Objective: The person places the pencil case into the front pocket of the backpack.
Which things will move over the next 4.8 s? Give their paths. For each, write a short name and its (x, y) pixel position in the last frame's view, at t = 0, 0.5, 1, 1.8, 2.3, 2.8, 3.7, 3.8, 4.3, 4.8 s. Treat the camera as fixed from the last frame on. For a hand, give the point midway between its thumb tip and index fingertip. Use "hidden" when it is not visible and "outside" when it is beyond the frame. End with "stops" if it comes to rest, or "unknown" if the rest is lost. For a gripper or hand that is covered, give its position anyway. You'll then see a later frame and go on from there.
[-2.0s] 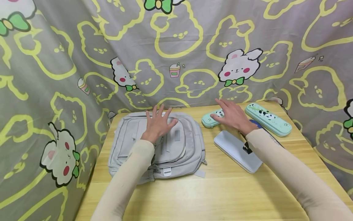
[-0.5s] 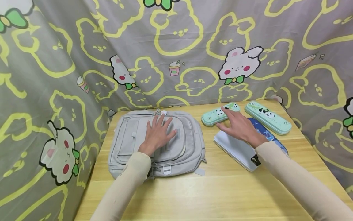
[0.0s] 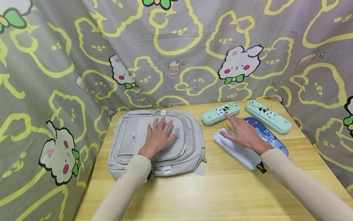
left hand: (174, 127) (176, 129) (178, 132) (184, 133) (185, 134) (186, 135) (180, 132) (179, 131) (175, 128) (171, 126)
right hand: (223, 123) (226, 132) (228, 137) (230, 141) (230, 143) (230, 145) (234, 148) (234, 149) (237, 152) (237, 151)

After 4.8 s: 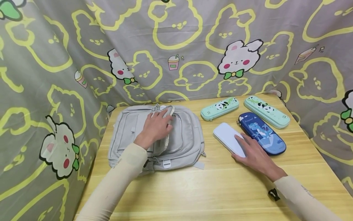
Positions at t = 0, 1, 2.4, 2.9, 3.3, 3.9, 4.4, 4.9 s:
plain pale blue pencil case: (235, 143) (231, 141) (230, 141) (227, 137) (222, 133) (207, 131) (200, 134) (197, 136)
left hand: (171, 121) (162, 119) (153, 116) (151, 116) stops
right hand: (236, 146) (233, 145) (237, 148) (236, 144) (231, 140) (218, 137) (211, 140) (207, 141)

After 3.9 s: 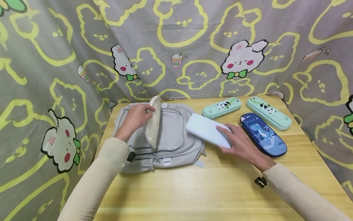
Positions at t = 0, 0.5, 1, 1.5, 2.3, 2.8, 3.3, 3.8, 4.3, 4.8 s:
plain pale blue pencil case: (209, 131) (202, 134) (198, 135) (194, 136) (186, 139) (181, 139) (177, 139) (173, 140) stops
right hand: (220, 137) (212, 139) (208, 140) (204, 141) (196, 143) (191, 142) (186, 142) (181, 143) (181, 143) (188, 142)

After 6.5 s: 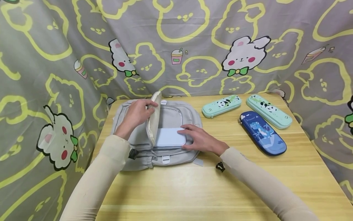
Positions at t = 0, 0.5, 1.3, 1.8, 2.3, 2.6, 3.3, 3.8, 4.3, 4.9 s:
plain pale blue pencil case: (165, 138) (163, 138) (160, 138) stops
right hand: (181, 140) (177, 141) (171, 140) (166, 139) (164, 139) (163, 139) (166, 138) (165, 137) (165, 138) (183, 135)

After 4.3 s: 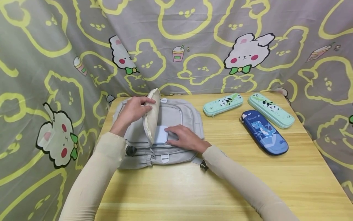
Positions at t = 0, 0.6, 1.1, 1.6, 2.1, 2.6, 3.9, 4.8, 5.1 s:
right hand: (166, 137) (184, 134) (200, 132) (212, 130) (218, 130) (228, 130) (256, 134) (264, 136) (265, 136)

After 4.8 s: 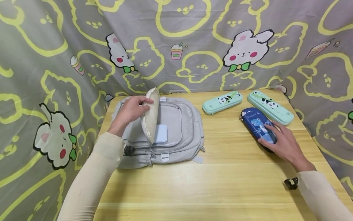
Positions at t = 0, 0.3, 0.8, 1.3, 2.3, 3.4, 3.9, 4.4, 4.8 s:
dark blue dinosaur pencil case: (264, 129) (264, 129) (263, 129) (262, 129) (250, 124) (233, 122) (224, 119) (216, 118) (212, 116)
right hand: (264, 134) (265, 134) (265, 133) (265, 133) (255, 131) (239, 127) (230, 124) (222, 123) (218, 121)

